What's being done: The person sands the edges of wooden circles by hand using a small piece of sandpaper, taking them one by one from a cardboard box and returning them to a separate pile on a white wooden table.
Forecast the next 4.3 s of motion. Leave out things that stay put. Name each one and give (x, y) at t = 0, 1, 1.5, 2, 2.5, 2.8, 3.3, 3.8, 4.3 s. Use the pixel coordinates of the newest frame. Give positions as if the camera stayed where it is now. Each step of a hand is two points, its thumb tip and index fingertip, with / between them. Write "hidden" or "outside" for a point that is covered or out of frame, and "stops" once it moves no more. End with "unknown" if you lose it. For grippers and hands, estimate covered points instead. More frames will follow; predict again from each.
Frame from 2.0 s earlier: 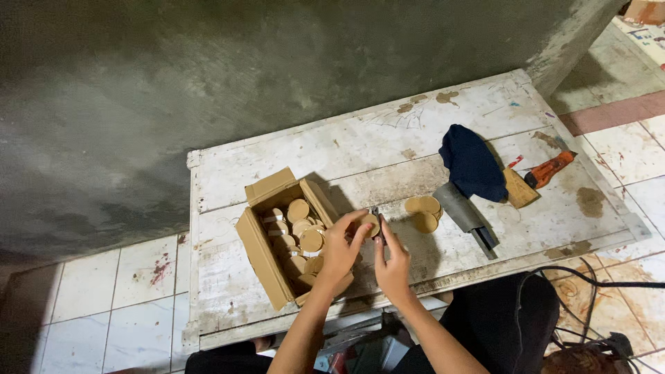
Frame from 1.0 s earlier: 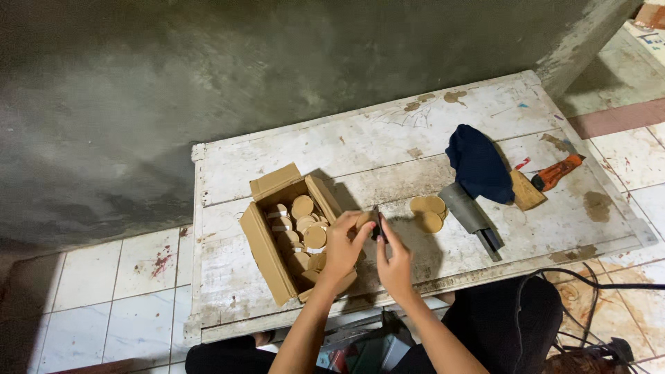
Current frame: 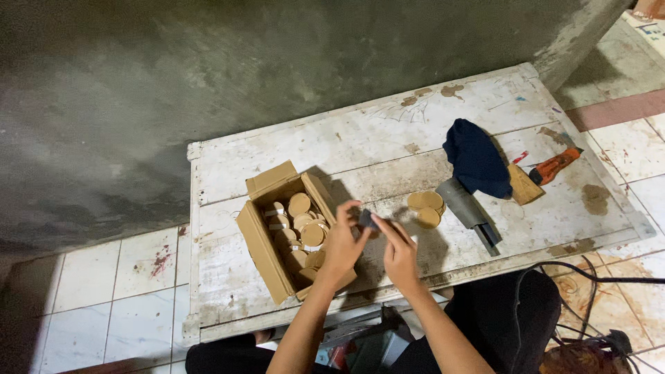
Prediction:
small dark sandpaper piece: (367, 219) (405, 192) (397, 193) (405, 190) (415, 216) (410, 214) (390, 229) (392, 227) (396, 223)
wooden circle: (363, 222) (418, 195) (414, 194) (411, 193) stops
wooden circle: hidden hidden hidden hidden hidden (302, 221) (353, 229) (366, 241) (370, 222)
left hand: (370, 227)/(359, 204) (385, 228)/(370, 211) (383, 229)/(371, 213) (376, 226)/(369, 214) (314, 219)/(305, 200) (309, 236)/(304, 228) (350, 229)/(345, 217) (359, 240)/(354, 237) (372, 212)/(368, 208)
right hand: (390, 231)/(373, 215) (432, 199)/(428, 189) (395, 199)/(400, 194) (411, 194)/(412, 188) (424, 213)/(418, 216) (409, 219)/(417, 214) (388, 233)/(392, 225) (388, 226)/(393, 223) (388, 226)/(415, 213)

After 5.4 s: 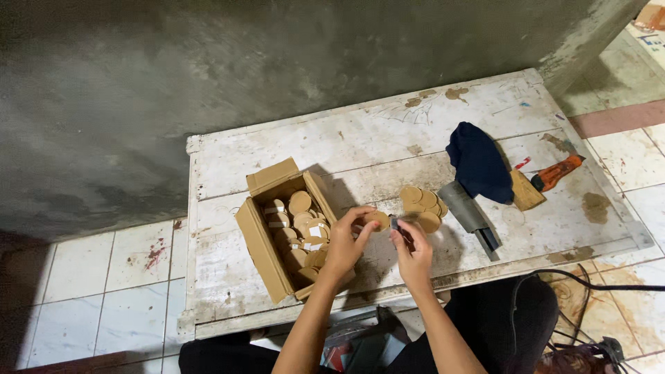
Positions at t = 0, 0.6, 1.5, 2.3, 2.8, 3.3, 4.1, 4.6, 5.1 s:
small dark sandpaper piece: (399, 228) (396, 224) (391, 222) (379, 222) (393, 224) (377, 223) (396, 226) (381, 231) (389, 227)
left hand: (377, 221)/(374, 210) (381, 230)/(383, 222) (377, 225)/(374, 227) (375, 224)/(370, 230) (376, 226)/(369, 230) (373, 226)/(369, 228) (386, 231)/(378, 228) (378, 235)/(373, 231) (384, 233)/(376, 234)
right hand: (394, 230)/(396, 223) (398, 225)/(391, 219) (395, 230)/(387, 218) (391, 235)/(379, 225) (400, 232)/(388, 219) (392, 234)/(378, 223) (394, 232)/(400, 227) (391, 236)/(378, 231) (400, 232)/(388, 226)

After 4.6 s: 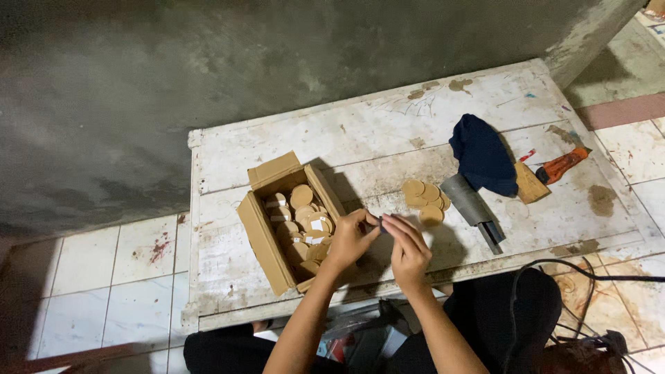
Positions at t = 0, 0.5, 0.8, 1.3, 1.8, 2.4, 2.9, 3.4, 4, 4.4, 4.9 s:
small dark sandpaper piece: (383, 223) (392, 219) (387, 219) (392, 215) (401, 217) (406, 219) (386, 222) (396, 213) (382, 222) stops
left hand: (381, 228)/(376, 224) (387, 226)/(379, 227) (383, 224)/(377, 228) (384, 222)/(378, 224) (387, 221)/(387, 213) (381, 222)/(377, 222) (379, 226)/(365, 219) (382, 223)/(367, 221) (377, 225)/(368, 220) (380, 223)/(368, 220) (385, 224)/(383, 220)
right hand: (393, 228)/(380, 223) (403, 224)/(391, 218) (400, 227)/(388, 218) (404, 222)/(392, 212) (412, 222)/(403, 211) (414, 221)/(406, 211) (396, 228)/(385, 218) (408, 221)/(396, 210) (396, 230)/(379, 221) (397, 226)/(386, 216) (399, 231)/(387, 218)

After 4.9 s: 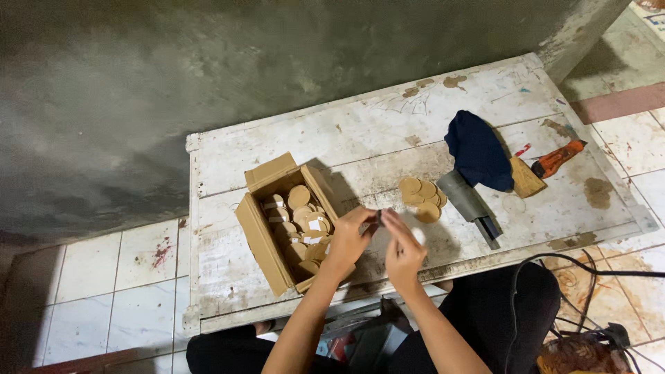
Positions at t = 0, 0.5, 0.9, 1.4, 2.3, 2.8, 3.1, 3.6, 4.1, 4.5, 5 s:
left hand: (381, 222)/(379, 219) (378, 220)/(372, 221) (375, 224)/(374, 224) (378, 222)/(374, 224) (381, 220)/(373, 225) (379, 222)/(369, 226) (380, 219)/(369, 226) (378, 222)/(377, 218) (372, 218)/(368, 218) (372, 214)/(365, 219) (368, 218)/(361, 220)
right hand: (394, 229)/(382, 217) (394, 226)/(381, 214) (395, 225)/(383, 214) (398, 223)/(386, 212) (400, 224)/(390, 208) (393, 226)/(381, 214) (398, 224)/(393, 210) (391, 220)/(385, 209) (387, 217)/(371, 205) stops

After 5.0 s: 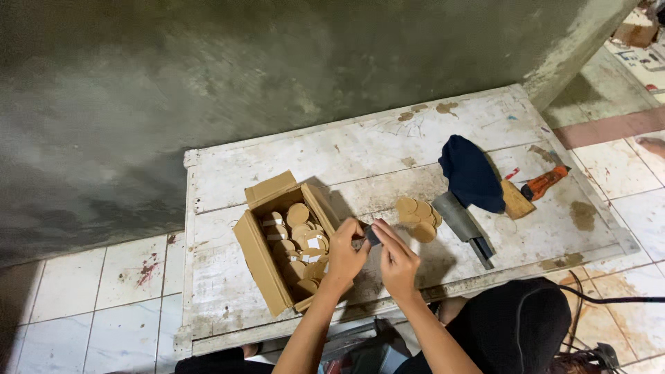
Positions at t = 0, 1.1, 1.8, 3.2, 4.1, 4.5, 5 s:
small dark sandpaper piece: (372, 235) (382, 232) (383, 231) (383, 233) (384, 234) (400, 230) (457, 219)
wooden circle: (362, 237) (368, 238) (374, 236) (375, 238) (377, 238) (377, 235) (413, 207)
left hand: (368, 238)/(361, 240) (376, 236)/(373, 234) (379, 236)/(375, 236) (380, 237)/(373, 242) (381, 238)/(371, 246) (387, 237)/(376, 241) (409, 215)/(413, 201)
right hand: (384, 236)/(371, 223) (389, 240)/(381, 223) (388, 242)/(384, 231) (387, 245)/(391, 257) (386, 247)/(381, 246) (401, 237)/(400, 236) (452, 226)/(459, 212)

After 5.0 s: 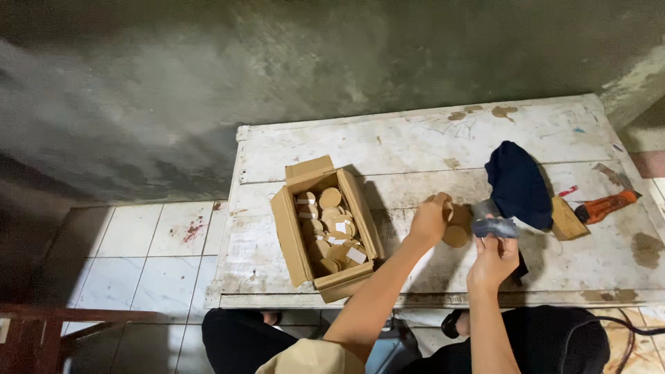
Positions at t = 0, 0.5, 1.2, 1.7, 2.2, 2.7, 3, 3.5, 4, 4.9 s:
small dark sandpaper piece: (494, 228) (486, 227) (470, 228) (426, 227) (413, 222) (419, 223) (416, 224) (416, 225) (415, 230) (414, 230)
wooden circle: hidden hidden (318, 189) (407, 224) stops
left hand: (443, 217)/(449, 204) (360, 190)/(363, 178) (321, 200)/(318, 195) (406, 226)/(409, 223) (406, 226)/(402, 227) (407, 229)/(404, 230) stops
right hand: (487, 234)/(497, 221) (478, 233)/(489, 220) (466, 234)/(471, 223) (429, 233)/(428, 221) (423, 230)/(413, 212) (427, 227)/(420, 209) (428, 230)/(417, 212) (426, 232)/(418, 214) (422, 240)/(415, 232) (425, 243)/(417, 232)

